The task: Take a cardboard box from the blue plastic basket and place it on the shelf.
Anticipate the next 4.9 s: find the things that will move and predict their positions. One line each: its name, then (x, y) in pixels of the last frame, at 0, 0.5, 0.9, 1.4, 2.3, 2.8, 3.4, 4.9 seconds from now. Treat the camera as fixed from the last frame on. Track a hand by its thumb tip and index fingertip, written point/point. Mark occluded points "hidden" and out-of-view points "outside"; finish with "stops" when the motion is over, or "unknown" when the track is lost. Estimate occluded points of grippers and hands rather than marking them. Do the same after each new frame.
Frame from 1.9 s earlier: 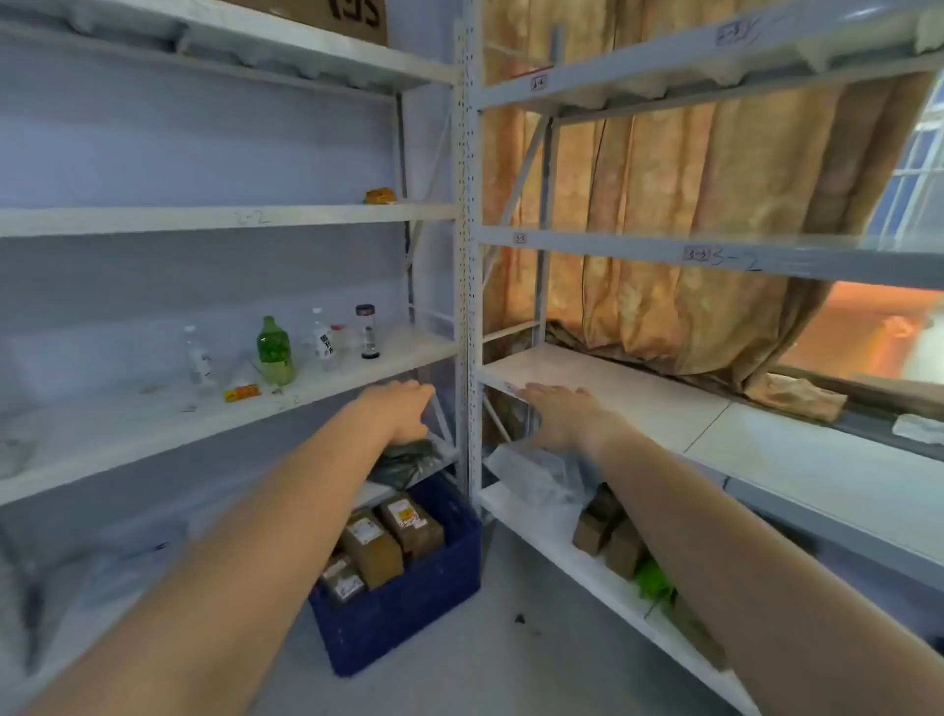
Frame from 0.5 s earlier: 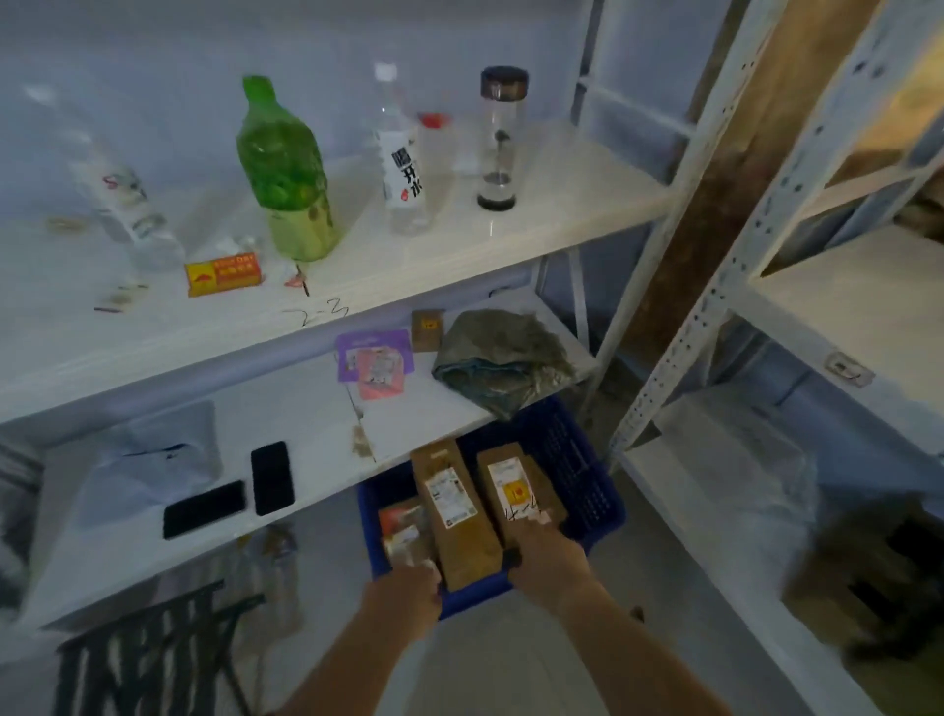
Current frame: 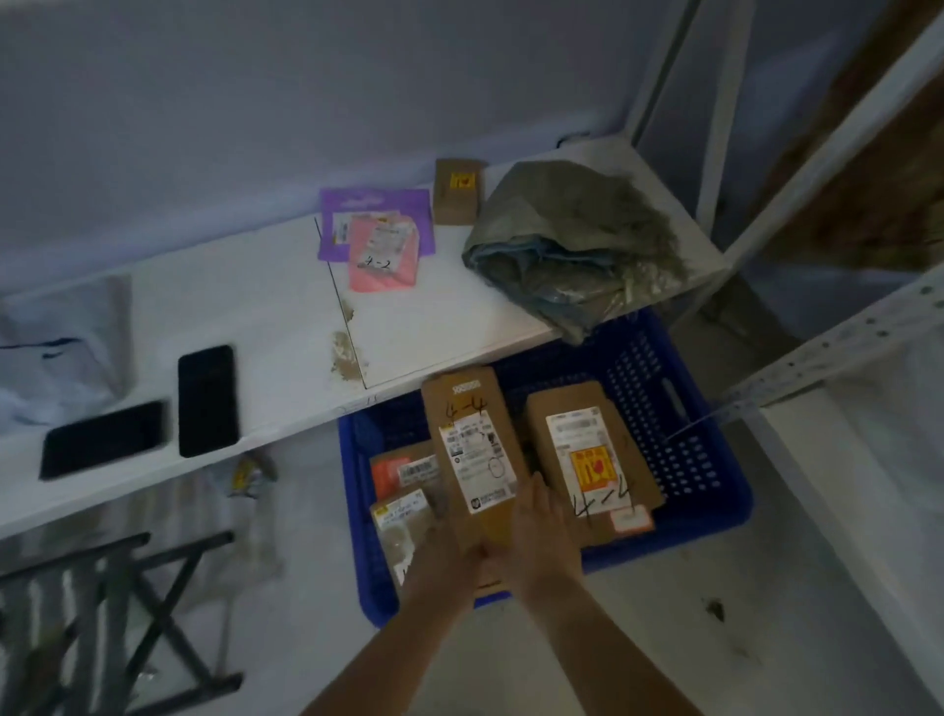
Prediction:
tall cardboard box with white label: (479, 469) (478, 479) (506, 421) hidden hidden hidden hidden hidden
left hand: (496, 544)/(482, 504) (459, 511)/(455, 491) (467, 516)/(436, 446) unknown
right hand: (473, 542)/(525, 460) (500, 524)/(510, 506) (499, 539)/(573, 461) unknown

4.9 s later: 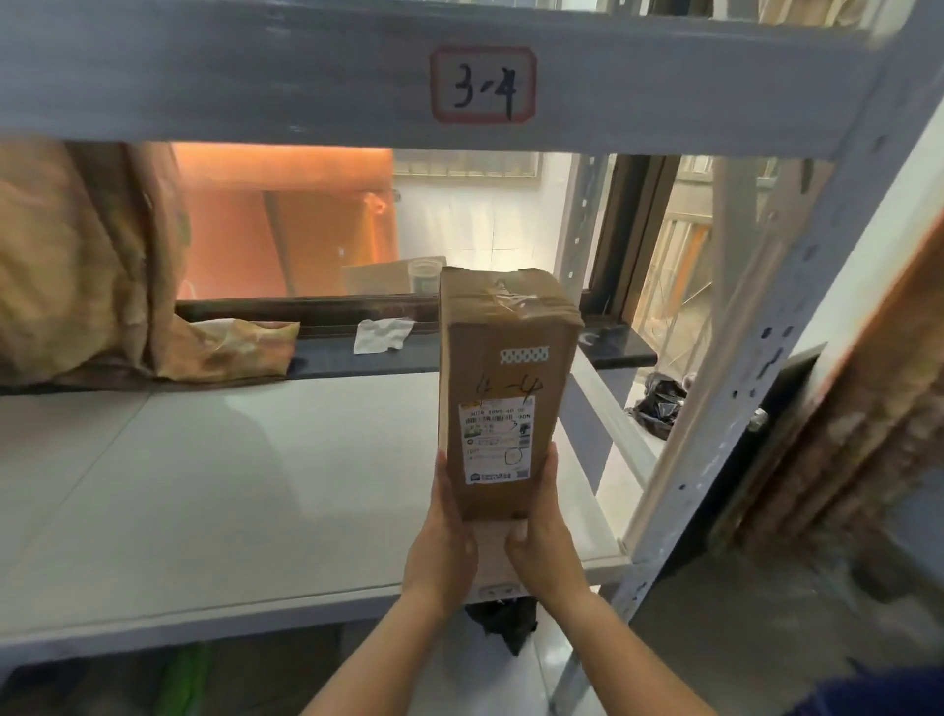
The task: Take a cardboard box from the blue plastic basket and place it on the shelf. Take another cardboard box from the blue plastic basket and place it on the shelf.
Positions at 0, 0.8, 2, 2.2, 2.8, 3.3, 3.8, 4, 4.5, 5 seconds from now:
left hand: (482, 505)/(445, 445) outside unknown
right hand: (510, 518)/(545, 437) outside unknown

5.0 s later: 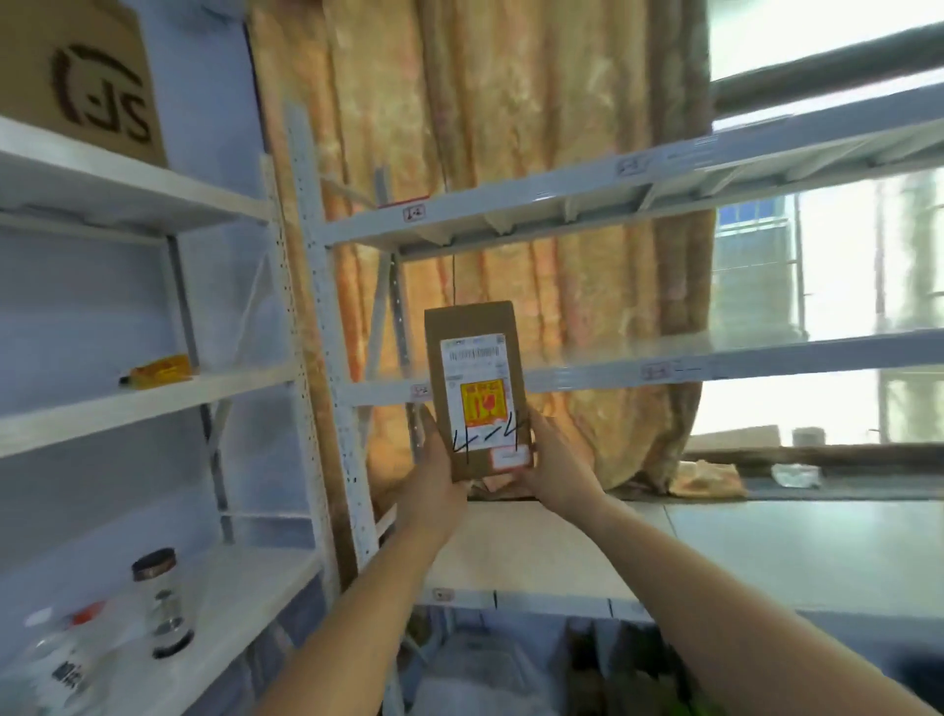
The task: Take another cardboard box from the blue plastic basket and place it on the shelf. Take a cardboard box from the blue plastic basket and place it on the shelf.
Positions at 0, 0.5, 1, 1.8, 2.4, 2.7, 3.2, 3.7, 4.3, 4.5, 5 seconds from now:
small cardboard box with yellow fragile sticker: (479, 391) (819, 389) outside (890, 498) (880, 506) stops
left hand: (482, 456)/(442, 391) (821, 469)/(792, 391) outside (877, 549)/(851, 507) (868, 566)/(849, 547) (877, 579)/(859, 569) (875, 485)/(859, 460) (650, 546)/(624, 509) outside outside outside
right hand: (497, 462)/(502, 410) (835, 456)/(850, 411) outside (908, 525)/(915, 507) (927, 574)/(927, 540) (943, 591)/(927, 572) (936, 489)/(905, 466) (753, 527)/(710, 489) outside outside outside

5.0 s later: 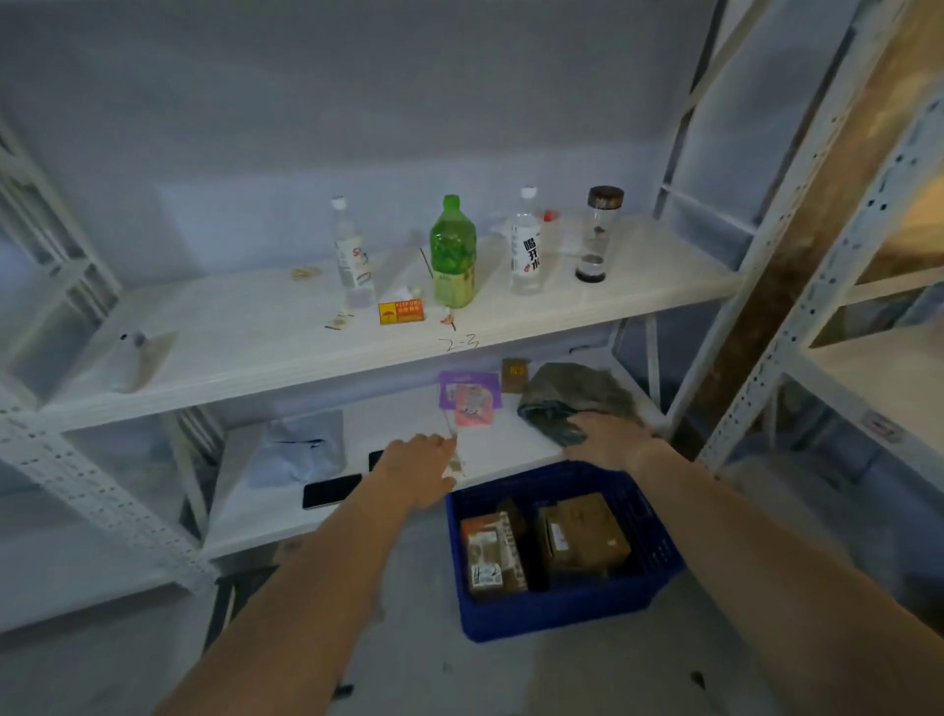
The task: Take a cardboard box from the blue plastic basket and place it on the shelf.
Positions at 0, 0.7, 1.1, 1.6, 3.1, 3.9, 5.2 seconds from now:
square cardboard box marked 4-3: (590, 530) (590, 530) (589, 528) (599, 505) hidden hidden outside
left hand: (455, 471)/(455, 430) (567, 513)/(561, 483) (588, 550)/(566, 528) (587, 522)/(576, 498) outside unknown
right hand: (552, 447)/(568, 420) (626, 524)/(630, 511) (612, 543)/(626, 533) (614, 533)/(619, 537) unknown

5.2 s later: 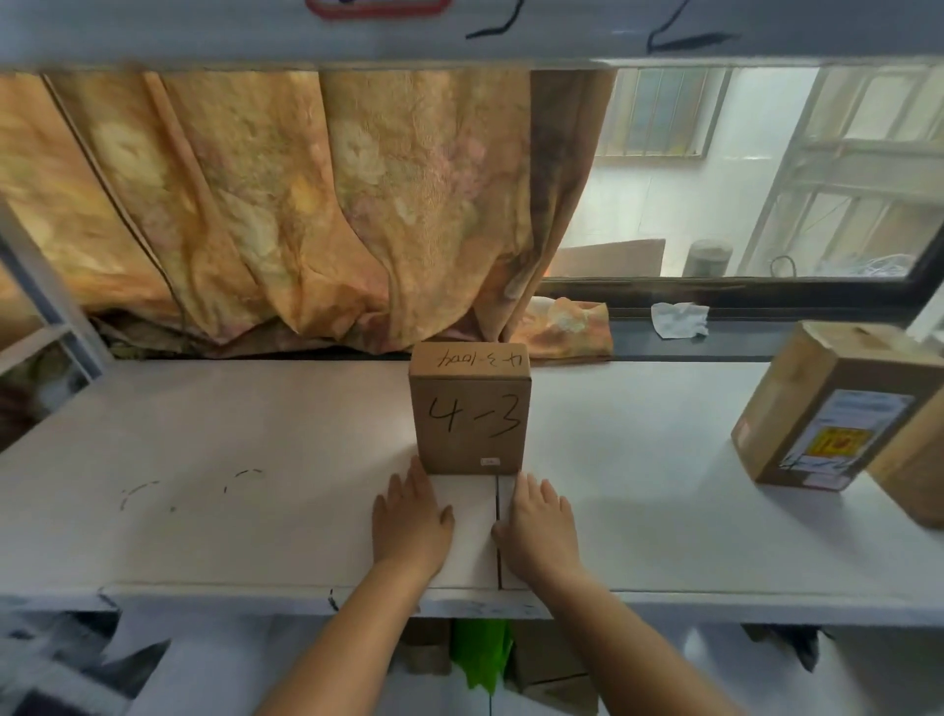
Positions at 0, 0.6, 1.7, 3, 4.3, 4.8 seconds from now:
left hand: (448, 497)/(412, 450) (232, 586)/(254, 512) unknown
right hand: (505, 515)/(512, 481) (413, 545)/(417, 501) unknown

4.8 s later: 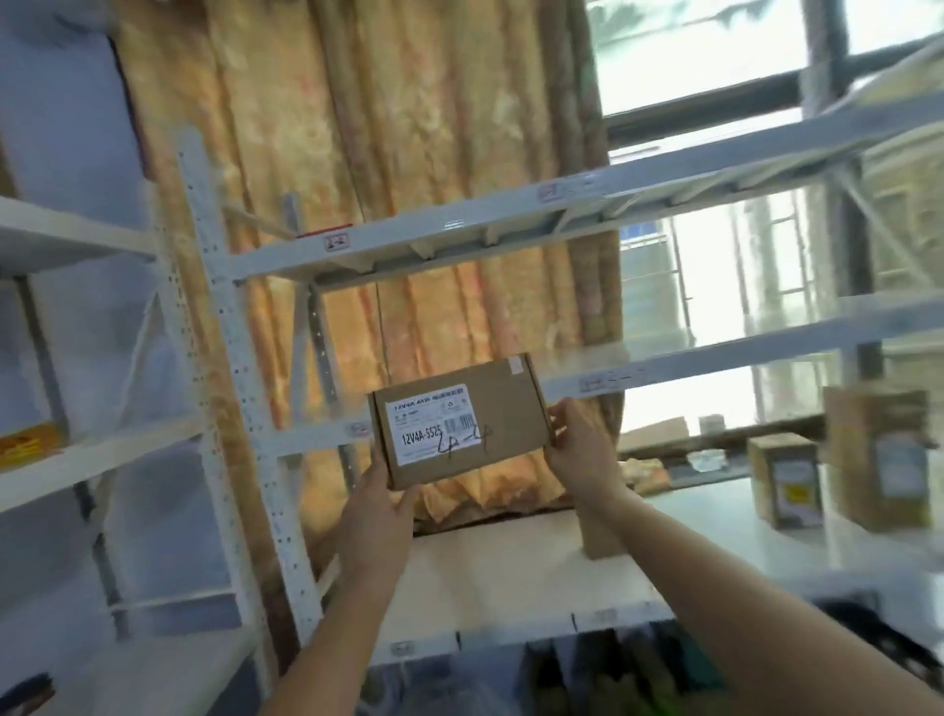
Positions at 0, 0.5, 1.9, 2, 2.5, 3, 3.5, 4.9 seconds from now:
flat cardboard box with 12V4A label: (460, 421) (784, 400) (742, 509) (743, 510) (753, 513) (753, 513) (753, 513) hidden
left hand: (418, 481)/(389, 433) (742, 448)/(706, 412) (722, 547)/(698, 519) (728, 552)/(699, 519) (738, 563)/(700, 528) (727, 528)/(704, 492) (607, 638)/(578, 612) outside
right hand: (552, 445)/(546, 426) (890, 435)/(894, 411) (800, 550)/(794, 522) (799, 550)/(794, 523) (808, 550)/(798, 534) (835, 503)/(814, 488) (718, 548)/(682, 524) outside

